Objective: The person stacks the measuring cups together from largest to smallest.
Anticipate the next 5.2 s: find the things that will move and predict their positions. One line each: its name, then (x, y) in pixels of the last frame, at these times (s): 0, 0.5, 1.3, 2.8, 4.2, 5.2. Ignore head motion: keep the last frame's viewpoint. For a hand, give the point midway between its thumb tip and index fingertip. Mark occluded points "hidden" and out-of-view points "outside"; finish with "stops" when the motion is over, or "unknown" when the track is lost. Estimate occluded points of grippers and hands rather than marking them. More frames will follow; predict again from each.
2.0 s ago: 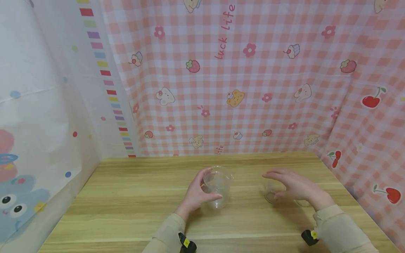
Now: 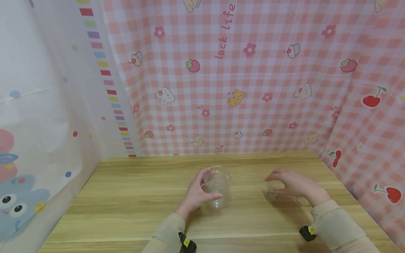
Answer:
medium clear measuring cup: (274, 191) (274, 191) (271, 191) (265, 189) (257, 182) (254, 170)
right hand: (266, 185) (266, 185) (265, 184) (259, 181) (253, 172) (251, 164)

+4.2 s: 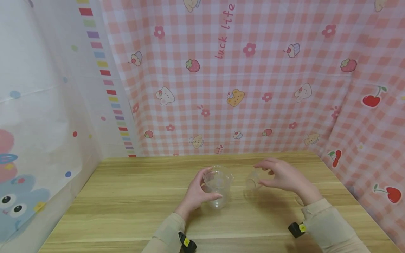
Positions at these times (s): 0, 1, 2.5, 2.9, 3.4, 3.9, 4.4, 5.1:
medium clear measuring cup: (257, 182) (254, 170) (236, 159) (231, 160) (228, 165) (225, 169) (222, 173) (219, 177)
right hand: (253, 172) (251, 164) (235, 156) (231, 157) (226, 160) (223, 164) (219, 168) (216, 172)

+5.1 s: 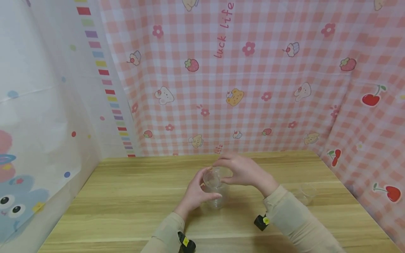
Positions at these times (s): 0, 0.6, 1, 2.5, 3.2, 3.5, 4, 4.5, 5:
medium clear measuring cup: (218, 176) (217, 179) (216, 180) (215, 182) (214, 183) stops
right hand: (216, 172) (214, 174) (213, 175) (210, 179) stops

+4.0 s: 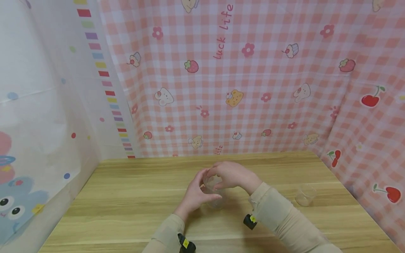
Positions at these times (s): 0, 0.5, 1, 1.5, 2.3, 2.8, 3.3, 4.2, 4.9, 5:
right hand: (210, 182) (210, 182) (210, 182) (210, 180) (215, 174) (221, 171) (229, 170) (247, 173) (260, 178) (263, 178)

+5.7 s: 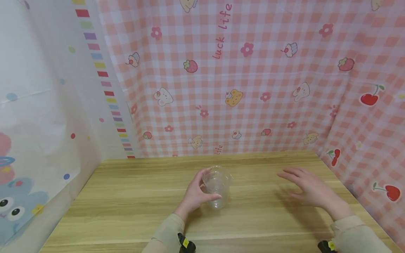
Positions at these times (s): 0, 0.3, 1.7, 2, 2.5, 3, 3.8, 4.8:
small clear measuring cup: (304, 197) (304, 197) (304, 197) (304, 197) (305, 195) (305, 195) (304, 196) (295, 193)
right hand: (278, 182) (283, 184) (294, 189) (294, 189) (294, 190) (295, 190) (294, 191) (285, 188)

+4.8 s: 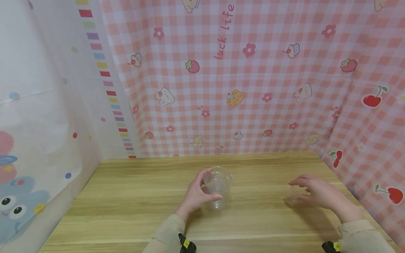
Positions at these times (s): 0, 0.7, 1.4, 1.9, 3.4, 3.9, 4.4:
small clear measuring cup: (296, 195) (285, 192) (274, 191) (267, 186) (253, 173) (247, 169) (243, 167)
right hand: (286, 189) (277, 186) (269, 184) (262, 181) (249, 169) (244, 165) (240, 162)

